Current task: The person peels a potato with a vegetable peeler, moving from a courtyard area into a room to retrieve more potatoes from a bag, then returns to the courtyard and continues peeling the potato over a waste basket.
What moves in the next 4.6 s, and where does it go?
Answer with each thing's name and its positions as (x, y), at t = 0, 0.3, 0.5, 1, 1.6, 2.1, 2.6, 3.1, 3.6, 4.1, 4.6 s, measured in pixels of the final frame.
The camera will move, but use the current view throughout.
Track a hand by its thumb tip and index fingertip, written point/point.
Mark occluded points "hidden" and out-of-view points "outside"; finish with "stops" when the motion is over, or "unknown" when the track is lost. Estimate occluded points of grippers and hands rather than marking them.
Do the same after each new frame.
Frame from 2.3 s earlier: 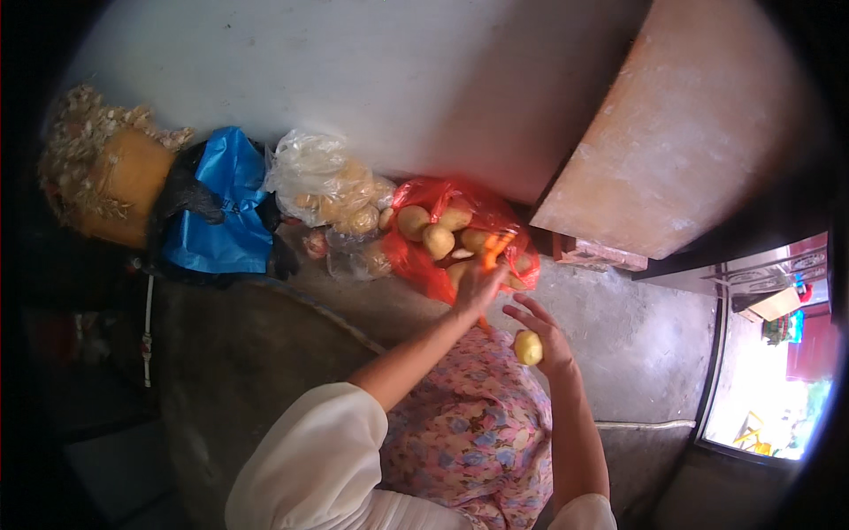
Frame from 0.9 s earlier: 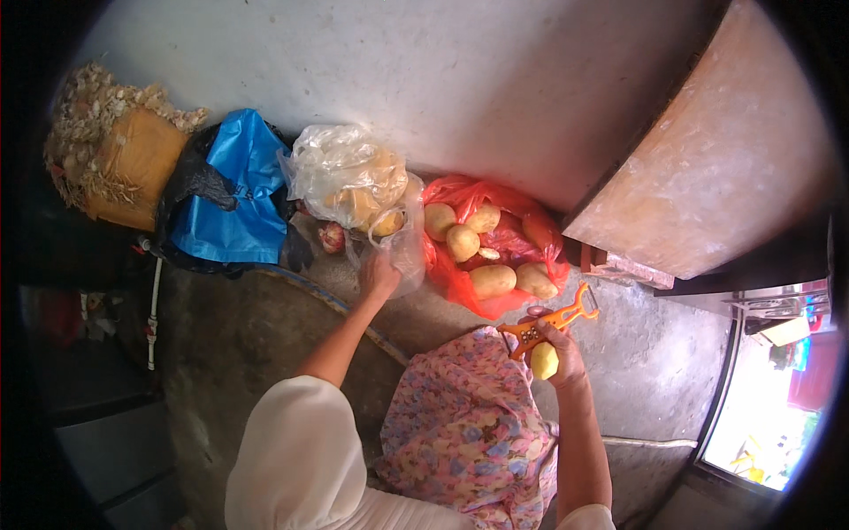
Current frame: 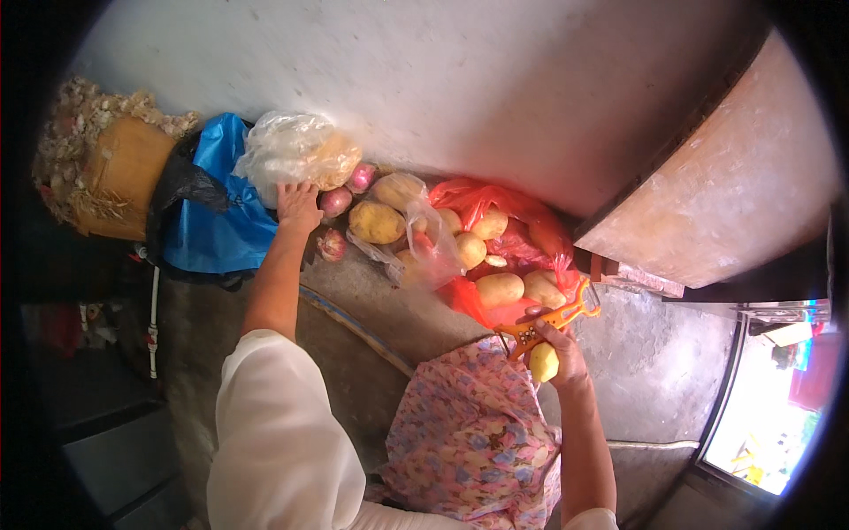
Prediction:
orange vegetable peeler: (554, 319) (552, 319) (558, 325) (558, 329) (539, 323) (583, 322) (591, 325) (554, 333) (552, 332) (557, 334) (565, 341)
small peeled potato: (544, 362) (541, 361) (549, 365) (547, 371) (544, 362) (545, 359) (552, 381) (539, 371) (542, 363) (546, 363) (551, 369)
long unpeeled potato: hidden hidden hidden (401, 279) (409, 300) (525, 332) (553, 343) (496, 314) (382, 263) (395, 274) (395, 274)
clear plastic bag: (417, 238) (422, 241) (401, 248) (404, 251) (394, 248) (394, 248) (394, 248) (394, 248) (394, 248) (398, 226) (402, 230)
whitish plastic bag of food: (297, 156) (319, 184) stops
left hand: (317, 202)/(315, 185) (407, 263)/(411, 252) (396, 283)/(384, 259) (411, 284)/(398, 258) (390, 298)/(408, 274) (512, 359)/(498, 300) (518, 367)/(532, 336) (490, 337)/(468, 290) (394, 273)/(368, 257) (399, 176)/(404, 160) (396, 197)/(396, 175)
right hand: (541, 318)/(533, 308) (538, 318)/(530, 308) (547, 323)/(539, 314) (547, 326)/(537, 317) (550, 310)/(524, 309) (567, 312)/(555, 299) (563, 346)/(539, 310) (549, 323)/(536, 309) (553, 316)/(536, 315) (555, 318)/(545, 318) (561, 329)/(553, 327)

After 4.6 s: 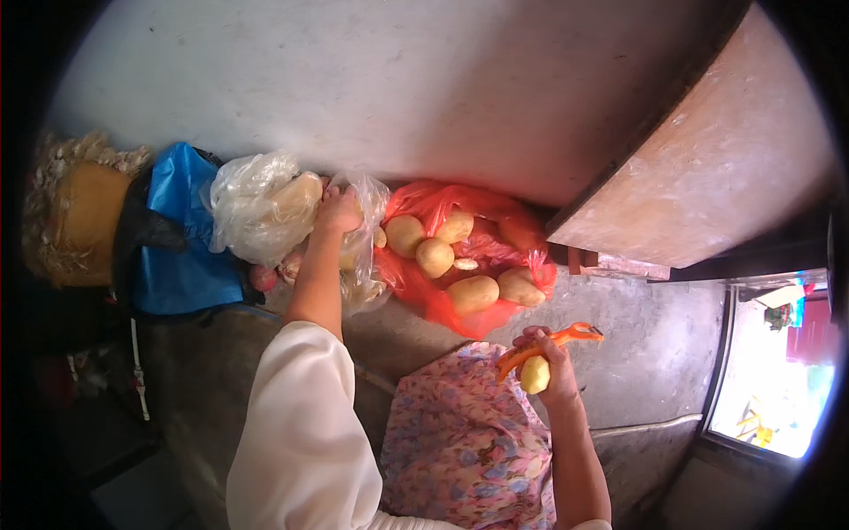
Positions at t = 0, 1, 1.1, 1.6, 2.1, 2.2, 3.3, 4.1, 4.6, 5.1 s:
orange vegetable peeler: (547, 344) (597, 357) (611, 366) (625, 453) hidden hidden hidden hidden hidden hidden
small peeled potato: (535, 375) (557, 426) (579, 453) outside hidden hidden hidden hidden hidden hidden
large brown potato: (350, 208) (549, 394) (582, 416) (595, 511) hidden hidden hidden hidden hidden hidden
clear plastic bag: (362, 244) (361, 262) (361, 262) (361, 262) (361, 262) (361, 262) hidden hidden hidden hidden
left hand: (351, 211)/(349, 187) (528, 390)/(549, 370) (570, 417)/(579, 393) (591, 529)/(583, 484) unknown
right hand: (540, 333)/(532, 330) (567, 373)/(549, 364) (588, 403)/(572, 387) (645, 509)/(602, 493) unknown

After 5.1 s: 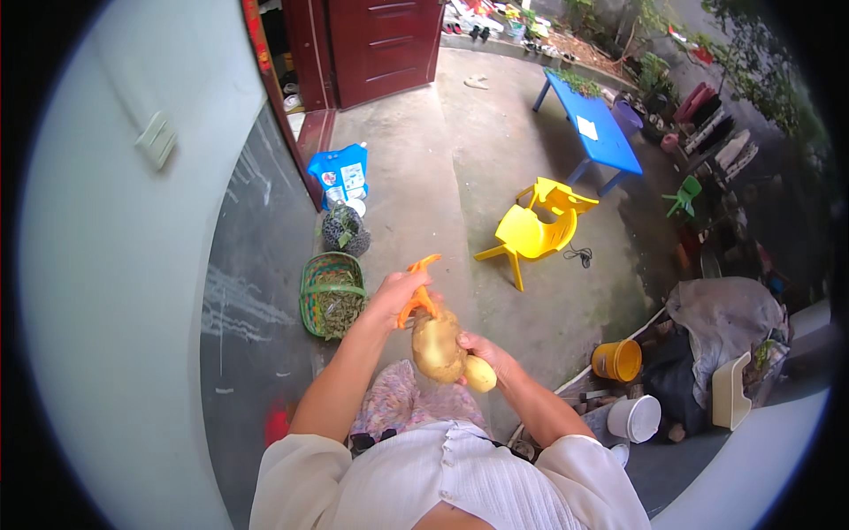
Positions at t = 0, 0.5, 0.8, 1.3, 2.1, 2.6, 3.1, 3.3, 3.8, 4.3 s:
orange vegetable peeler: (418, 290) (463, 148) (453, 93) (475, 49) (488, 25) (511, 19) (521, 12) (522, 12) (516, 15) (513, 6)
small peeled potato: (479, 374) (504, 197) (488, 125) (493, 63) (510, 35) (524, 23) (537, 15) stops
large brown potato: (438, 344) (475, 174) (463, 109) (481, 53) (498, 29) (516, 18) (528, 11) stops
left hand: (428, 275)/(429, 280) (472, 139)/(472, 146) (458, 84)/(461, 92) (479, 44)/(480, 50) (491, 23)/(490, 26) (514, 16)/(513, 20) (523, 11)/(523, 13) (524, 11)/(524, 13) (519, 13)/(518, 15) (515, 7)/(513, 6)
right hand: (461, 333)/(432, 338) (489, 167)/(469, 177) (475, 103)/(462, 113) (493, 54)/(480, 57) (502, 27)/(498, 33) (520, 17)/(514, 21) (531, 9)/(526, 13) stops

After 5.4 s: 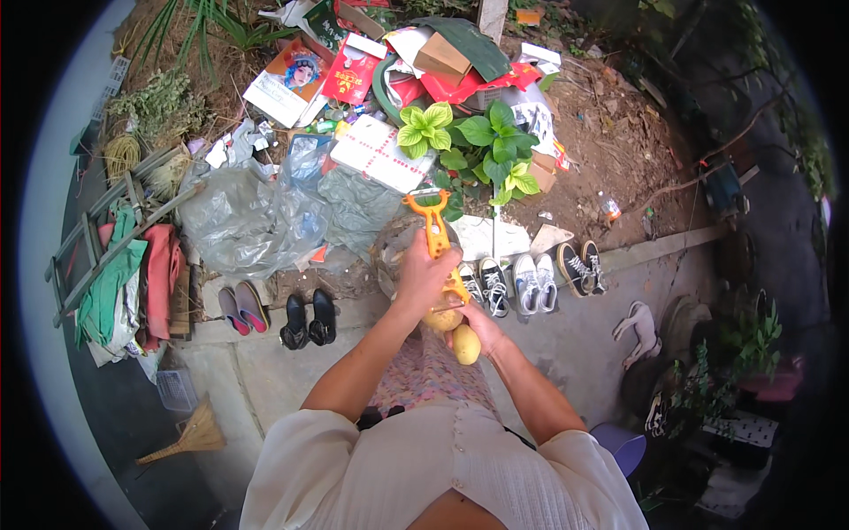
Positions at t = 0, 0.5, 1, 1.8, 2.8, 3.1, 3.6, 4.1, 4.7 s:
orange vegetable peeler: (438, 242) (421, 241) (396, 246) (385, 211) (412, 260) (405, 254) (386, 230) (422, 252) (400, 249)
small peeled potato: (466, 344) (465, 350) (469, 356) (465, 339) (458, 352) (464, 361) (465, 357) (452, 345) (442, 358)
large brown potato: (443, 309) (436, 304) (437, 306) (447, 288) (437, 297) (432, 310) (441, 301) (428, 297) (416, 300)
left hand: (455, 247)/(443, 237) (435, 244)/(423, 237) (405, 234)/(402, 236) (398, 218)/(378, 211) (426, 253)/(427, 254) (416, 244)/(417, 246) (389, 214)/(384, 216) (428, 232)/(429, 234) (410, 235)/(409, 243)
right hand: (454, 297)/(439, 296) (444, 303)/(436, 288) (448, 311)/(437, 303) (466, 286)/(436, 292) (459, 288)/(429, 303) (452, 305)/(425, 321) (466, 292)/(420, 305) (447, 282)/(422, 298) (428, 300)/(410, 320)

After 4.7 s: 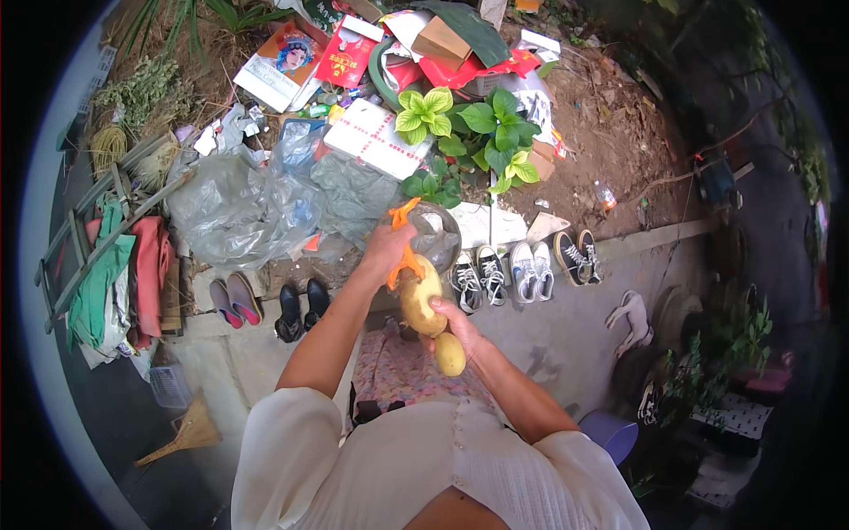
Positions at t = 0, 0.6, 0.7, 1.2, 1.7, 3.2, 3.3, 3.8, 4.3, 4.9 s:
orange vegetable peeler: (403, 241) (417, 240) (397, 231) (377, 208) (419, 333) (476, 526) (473, 523) (465, 529) (434, 505) (372, 412)
small peeled potato: (450, 354) (448, 339) (452, 340) (444, 366) (489, 471) outside outside outside outside hidden
large brown potato: (422, 295) (440, 286) (440, 288) (455, 308) (438, 355) outside (461, 529) outside (442, 514) (389, 424)
left hand: (414, 226)/(412, 235) (419, 217)/(420, 225) (395, 214)/(394, 222) (394, 208)/(387, 207) (444, 336)/(444, 326) outside/(471, 528) (478, 527)/(468, 524) outside (447, 503)/(454, 502) (377, 405)/(398, 401)
right hand: (435, 295)/(415, 315) (455, 289)/(434, 302) (453, 292)/(432, 304) (477, 305)/(439, 317) (442, 364)/(440, 345) (451, 529)/outside (452, 526)/(447, 528) (470, 529)/(468, 527) (473, 476)/(469, 475) (433, 371)/(434, 367)

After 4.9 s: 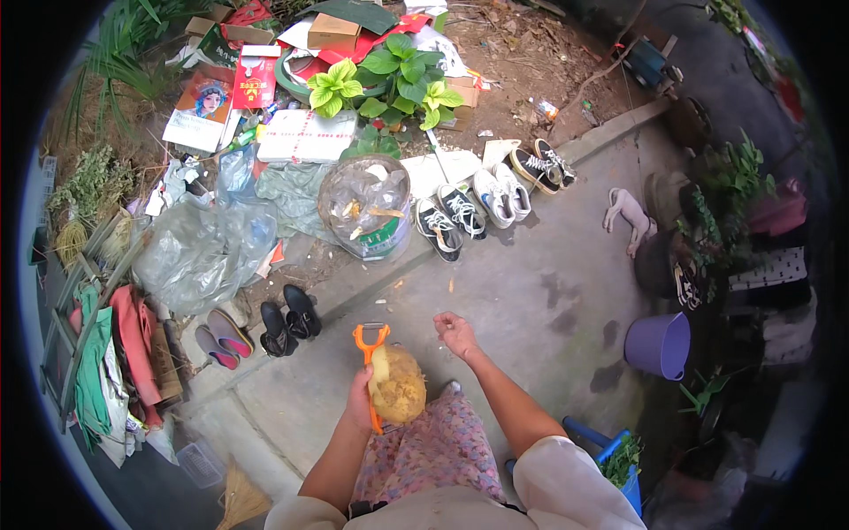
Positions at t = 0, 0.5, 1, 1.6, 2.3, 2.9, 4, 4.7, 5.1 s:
orange vegetable peeler: (370, 375) (356, 306) (358, 271) (348, 267) (334, 266) (320, 206) (326, 197) (327, 168) (331, 182)
large brown potato: (397, 384) (378, 322) (378, 289) (370, 287) (363, 282) (375, 202) (363, 205) (362, 194) (364, 204)
strip of potato peel: (442, 241) (442, 241) (442, 239) (442, 240) (393, 205) hidden hidden hidden hidden
left hand: (371, 362)/(398, 353) (349, 303)/(380, 294) (349, 275)/(379, 265) (341, 276)/(368, 262) (323, 267)/(356, 251) (314, 184)/(329, 193) (324, 174)/(321, 185) (331, 157)/(324, 167) (328, 162)/(330, 176)
right hand: (436, 321)/(436, 318) (432, 264)/(437, 250) (434, 248)/(443, 237) (433, 256)/(440, 239) (403, 216)/(403, 199) (384, 176)/(357, 195) (373, 172)/(348, 193) (369, 160)/(346, 174) (372, 169)/(348, 188)

